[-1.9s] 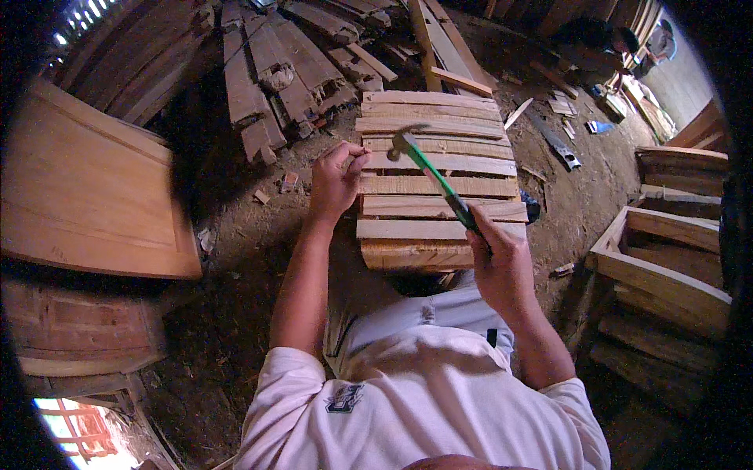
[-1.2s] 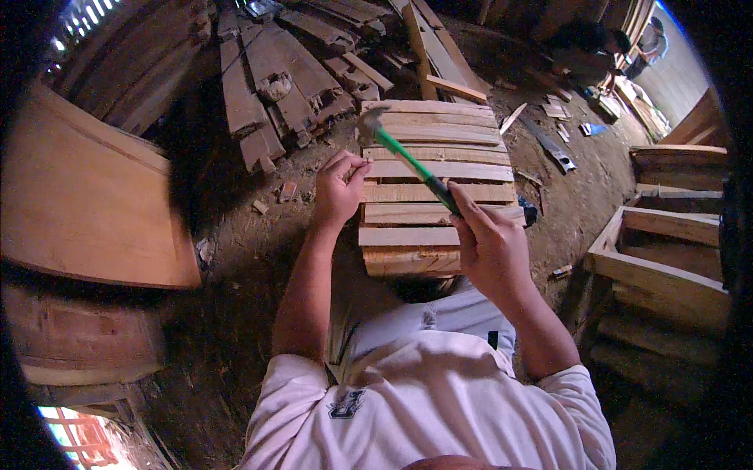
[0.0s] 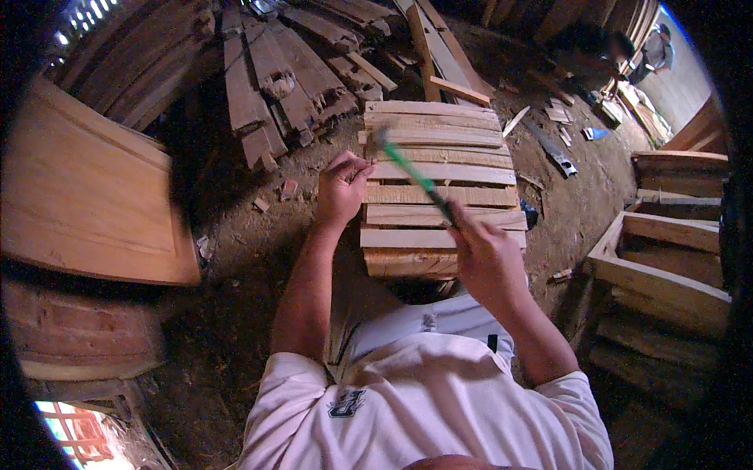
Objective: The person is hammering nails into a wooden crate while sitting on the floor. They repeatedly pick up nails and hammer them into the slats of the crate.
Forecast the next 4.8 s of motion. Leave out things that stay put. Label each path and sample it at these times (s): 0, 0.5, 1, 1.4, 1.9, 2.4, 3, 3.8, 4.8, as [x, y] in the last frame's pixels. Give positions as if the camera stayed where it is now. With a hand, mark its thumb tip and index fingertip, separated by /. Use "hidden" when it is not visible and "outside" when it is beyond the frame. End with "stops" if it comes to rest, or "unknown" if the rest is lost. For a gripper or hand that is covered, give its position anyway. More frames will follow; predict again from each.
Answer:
green-handled claw hammer: [418, 176] [429, 159] [437, 161] [437, 152] [408, 178] [439, 146] [420, 178] [438, 157] [427, 152]
slatted wooden crate: [439, 188] [439, 188] [439, 188] [433, 186] [425, 182] stops
left hand: [370, 165]/[368, 165] [370, 168]/[367, 166] [366, 170]/[365, 157] [365, 177]/[372, 164] [345, 201]/[362, 181] [409, 271]/[362, 213] [404, 268]/[362, 214] stops
right hand: [461, 231]/[458, 193] [458, 229]/[463, 188] [467, 229]/[468, 205] [468, 226]/[469, 184] [466, 232]/[462, 190] [478, 224]/[477, 182] [467, 241]/[455, 201] [471, 229]/[469, 186] [473, 227]/[465, 185]

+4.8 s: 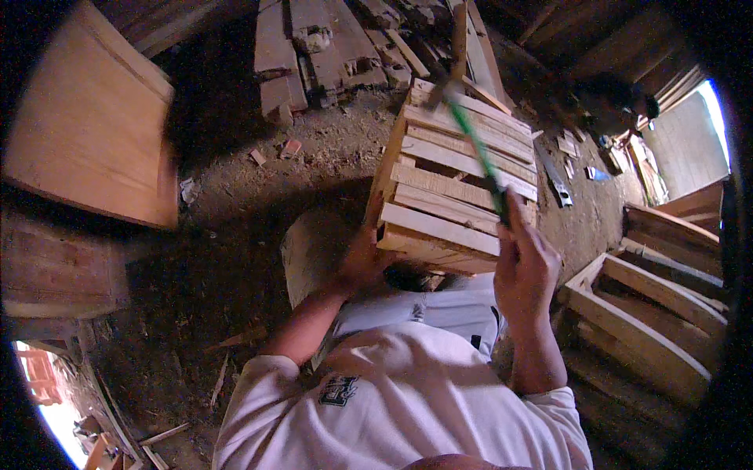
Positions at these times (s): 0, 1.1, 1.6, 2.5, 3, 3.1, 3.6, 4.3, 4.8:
green-handled claw hammer: [479, 150] [480, 150] [548, 203] [494, 325] hidden hidden hidden [510, 325] hidden
slatted wooden crate: [455, 175] [455, 176] [467, 189] [508, 201] [509, 200] [512, 194] [519, 182] [501, 180] [490, 183]
left hand: [407, 253]/[380, 193] [406, 253]/[375, 193] [383, 257]/[371, 212] [436, 191]/[447, 176] [431, 193]/[446, 176] [431, 196]/[447, 178] [442, 197]/[458, 181] [456, 195]/[473, 181] [458, 192]/[472, 179]
right hand: [502, 234]/[509, 193] [498, 231]/[508, 184] [542, 266]/[564, 238] [485, 315]/[485, 316] [495, 244]/[496, 243] [492, 243]/[493, 241] [499, 242]/[498, 243] [525, 259]/[526, 256] [552, 231]/[552, 231]

